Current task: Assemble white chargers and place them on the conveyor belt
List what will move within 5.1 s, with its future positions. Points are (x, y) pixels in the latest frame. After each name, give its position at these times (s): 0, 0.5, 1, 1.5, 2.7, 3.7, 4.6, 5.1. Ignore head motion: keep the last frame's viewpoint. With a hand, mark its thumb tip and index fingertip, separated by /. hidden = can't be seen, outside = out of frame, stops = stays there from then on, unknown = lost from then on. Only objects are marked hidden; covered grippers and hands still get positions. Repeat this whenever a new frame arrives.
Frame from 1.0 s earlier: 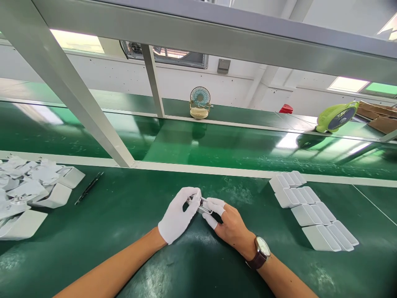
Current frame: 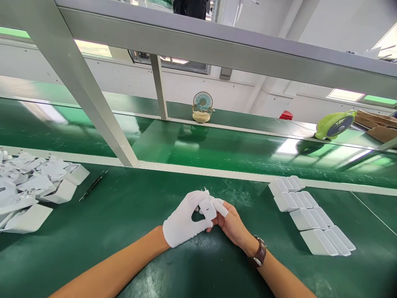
white charger with plug cap: (208, 207) (202, 208) (200, 205) (207, 205) (239, 218) (211, 178) (198, 157) (198, 157)
left hand: (206, 220)/(210, 195) (206, 222)/(207, 196) (205, 218)/(207, 195) (203, 208)/(203, 196) (203, 210)/(204, 193) (183, 169)/(178, 166) (200, 168)/(198, 166) (291, 221)/(298, 217)
right hand: (214, 202)/(205, 205) (211, 205)/(202, 207) (213, 204)/(206, 201) (213, 211)/(204, 204) (212, 217)/(211, 206) (219, 205)/(215, 201) (216, 207)/(216, 202) (211, 206)/(214, 202)

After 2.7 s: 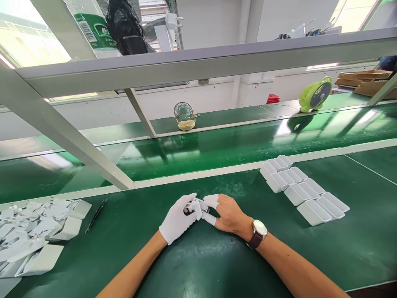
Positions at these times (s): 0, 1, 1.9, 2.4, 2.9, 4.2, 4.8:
white charger with plug cap: (198, 207) (183, 180) (165, 165) stops
white charger housing: (274, 184) (274, 184) (274, 184) (275, 182) (226, 171) (191, 197) (187, 193)
left hand: (198, 211)/(196, 195) (173, 179)/(168, 177) (189, 173)/(188, 171) (282, 200)/(288, 194) (235, 181)/(234, 181) (195, 202)/(194, 196) (191, 197)/(188, 189)
right hand: (205, 215)/(202, 205) (214, 203)/(210, 200) (212, 205)/(211, 200) (208, 206)/(210, 201) (211, 204)/(213, 202) (204, 213)/(194, 206) (214, 187)/(212, 176)

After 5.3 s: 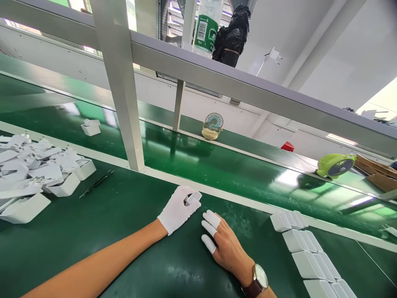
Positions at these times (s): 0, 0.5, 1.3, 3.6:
left hand: (197, 202)/(197, 196) (201, 197)/(196, 195) (190, 213)/(204, 208) unknown

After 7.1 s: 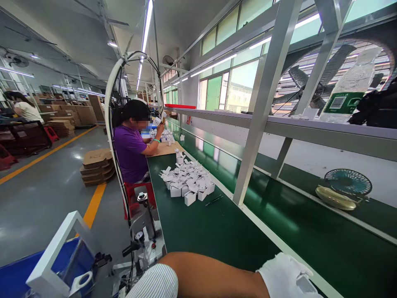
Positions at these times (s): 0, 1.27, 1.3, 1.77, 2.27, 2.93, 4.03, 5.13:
white charger housing: (303, 290) (303, 290) (303, 290) (303, 290) (303, 290) (303, 290) hidden outside
circuit board with white plug cap: (396, 295) (396, 295) (396, 295) (396, 295) (396, 295) (396, 295) hidden outside

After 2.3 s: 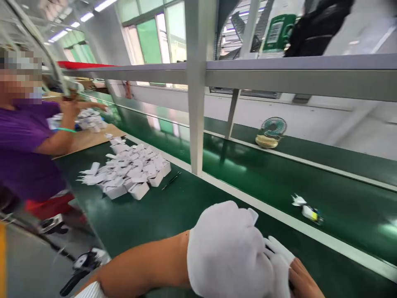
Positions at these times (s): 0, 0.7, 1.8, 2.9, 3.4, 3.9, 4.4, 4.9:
white charger housing: (252, 216) (252, 216) hidden (256, 234) (259, 246) (259, 249) stops
circuit board with white plug cap: (308, 210) (308, 210) outside outside outside outside outside outside
left hand: (254, 248)/(233, 256) (247, 193)/(246, 204) unknown
right hand: (276, 273)/(265, 253) (288, 242)/(284, 223) (310, 295)/(319, 266) (307, 283)/(307, 250) (305, 296)/(302, 272) (302, 297)/(296, 277) (298, 295)/(291, 269) (302, 295)/(294, 264)

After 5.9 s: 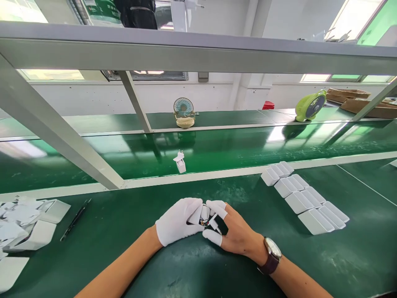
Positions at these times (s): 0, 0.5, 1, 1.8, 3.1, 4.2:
circuit board with white plug cap: (208, 218) (200, 204) (196, 200) (195, 202) (193, 204) (191, 203)
left hand: (205, 223)/(202, 220) (197, 214)/(200, 204) (198, 205)/(201, 200) (198, 211)/(200, 203) (187, 197)/(196, 200) (191, 201)/(196, 195)
right hand: (209, 230)/(207, 204) (212, 217)/(203, 204) (209, 220)/(198, 210) (206, 219)/(196, 209) (202, 218)/(190, 210) (202, 215)/(192, 206)

